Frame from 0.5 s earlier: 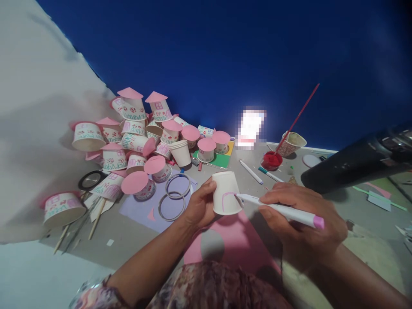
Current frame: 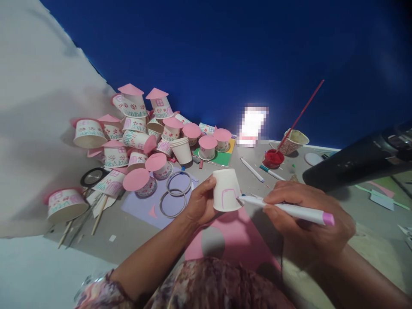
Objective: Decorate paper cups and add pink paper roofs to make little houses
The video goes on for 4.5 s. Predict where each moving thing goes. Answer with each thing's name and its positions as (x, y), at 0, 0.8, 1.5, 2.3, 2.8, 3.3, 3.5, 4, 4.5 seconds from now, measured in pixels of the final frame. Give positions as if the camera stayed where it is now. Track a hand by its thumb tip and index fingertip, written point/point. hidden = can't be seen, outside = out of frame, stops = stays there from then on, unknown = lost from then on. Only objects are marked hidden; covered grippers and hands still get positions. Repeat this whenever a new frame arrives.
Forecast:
white marker with pink end: (286, 209) (284, 207) (266, 218) (270, 209) (276, 205) (284, 201) (279, 201) (283, 203) (280, 202)
left hand: (218, 178)/(228, 174) (218, 177)/(226, 173) (223, 178)/(228, 177) (226, 182)/(231, 178) (226, 182)/(232, 178) (222, 180)/(227, 177) stops
right hand: (263, 204)/(265, 209) (263, 203)/(263, 206) (253, 216)/(250, 221) (254, 205)/(253, 209) (255, 201)/(256, 209) (265, 193)/(265, 201) (263, 194)/(264, 202) (265, 194)/(263, 205) (265, 196)/(264, 207)

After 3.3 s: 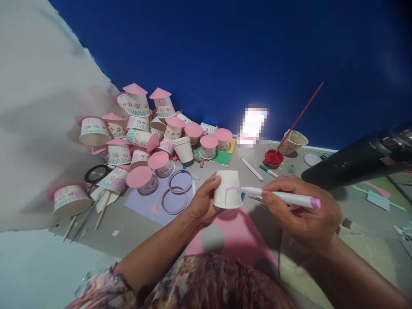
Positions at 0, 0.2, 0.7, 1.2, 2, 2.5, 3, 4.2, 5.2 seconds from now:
white marker with pink end: (281, 197) (277, 197) (280, 198) (277, 198) (282, 201) (265, 201) (265, 205) (270, 207) (270, 202)
right hand: (263, 190)/(263, 197) (261, 190)/(262, 198) (263, 191)/(261, 200) (263, 193)/(262, 203) (266, 195)/(266, 205) (248, 201)/(249, 202) (249, 201)/(249, 206) (252, 201)/(253, 210) (253, 198)/(254, 207)

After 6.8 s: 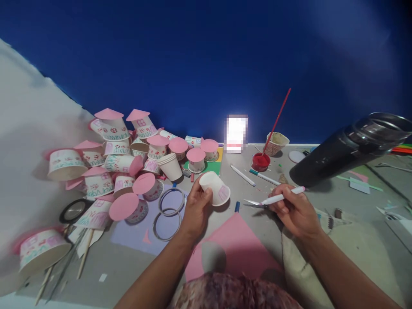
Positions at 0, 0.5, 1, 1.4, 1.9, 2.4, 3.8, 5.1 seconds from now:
white paper cup with pink drawing: (215, 188) (215, 191) (221, 197) (242, 243) (230, 212) (223, 200) (213, 192) (212, 187)
white marker with pink end: (283, 196) (281, 197) (297, 186) (297, 190) (293, 191) (283, 188) (250, 170) (261, 169)
left hand: (213, 185)/(210, 174) (206, 180)/(214, 180) (213, 185)/(226, 185) (240, 225)/(258, 229) (231, 197)/(244, 199) (220, 189)/(229, 192) (210, 198)/(212, 177) (232, 193)/(235, 193)
right hand: (282, 186)/(277, 196) (281, 194)/(274, 197) (296, 181)/(290, 186) (296, 183)/(293, 192) (296, 184)/(291, 192) (282, 185)/(280, 187) (261, 168)/(251, 168) (264, 174)/(262, 169)

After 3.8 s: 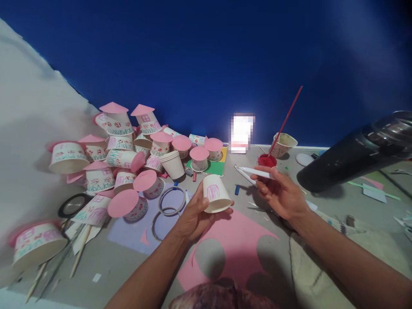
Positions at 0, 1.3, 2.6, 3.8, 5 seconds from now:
white paper cup with pink drawing: (216, 194) (215, 189) (215, 189) (222, 199) (230, 207)
white marker with pink end: (256, 173) (267, 173) (261, 179) (271, 194) (273, 203)
small blue marker cap: (237, 190) hidden (242, 211) (239, 205) hidden
left hand: (213, 200)/(215, 178) (235, 197)/(239, 197) (233, 214)/(239, 210) (221, 214)/(218, 182) (222, 229)/(226, 189)
right hand: (269, 171)/(257, 171) (271, 177)/(269, 173) (263, 179)/(258, 176) (270, 196)/(266, 189) (267, 204)/(265, 203)

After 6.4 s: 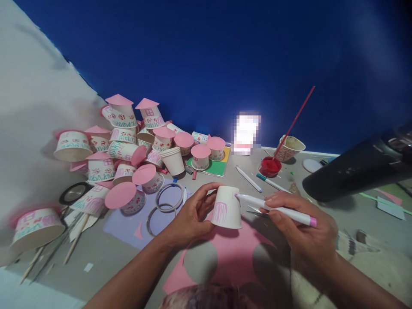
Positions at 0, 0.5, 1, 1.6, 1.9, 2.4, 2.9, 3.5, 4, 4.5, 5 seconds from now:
white marker with pink end: (276, 209) (274, 208) (277, 211) (277, 212) (278, 209) (280, 209) (282, 208) (282, 209) (282, 215) (282, 218) (281, 220)
right hand: (268, 210)/(266, 208) (269, 206)/(265, 205) (269, 208)/(267, 209) (269, 211)/(268, 211) (272, 208)/(270, 207) (272, 206)/(270, 206) (276, 206)/(273, 206) (275, 207)/(273, 208) (274, 212)/(272, 213) (272, 216)/(270, 215) (271, 216)/(268, 219)

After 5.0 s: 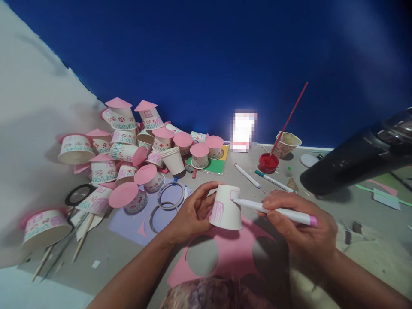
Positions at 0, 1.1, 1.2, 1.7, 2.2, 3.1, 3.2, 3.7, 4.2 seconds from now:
white marker with pink end: (275, 211) (277, 208) (277, 208) (281, 206) (282, 206) (281, 211) (282, 209) (281, 206) (282, 210)
right hand: (267, 208)/(264, 211) (268, 206)/(267, 207) (269, 205)/(267, 207) (274, 203)/(272, 205) (273, 204)/(272, 205) (273, 206)/(271, 210) (274, 205)/(272, 208) (274, 202)/(272, 205) (274, 206)/(272, 209)

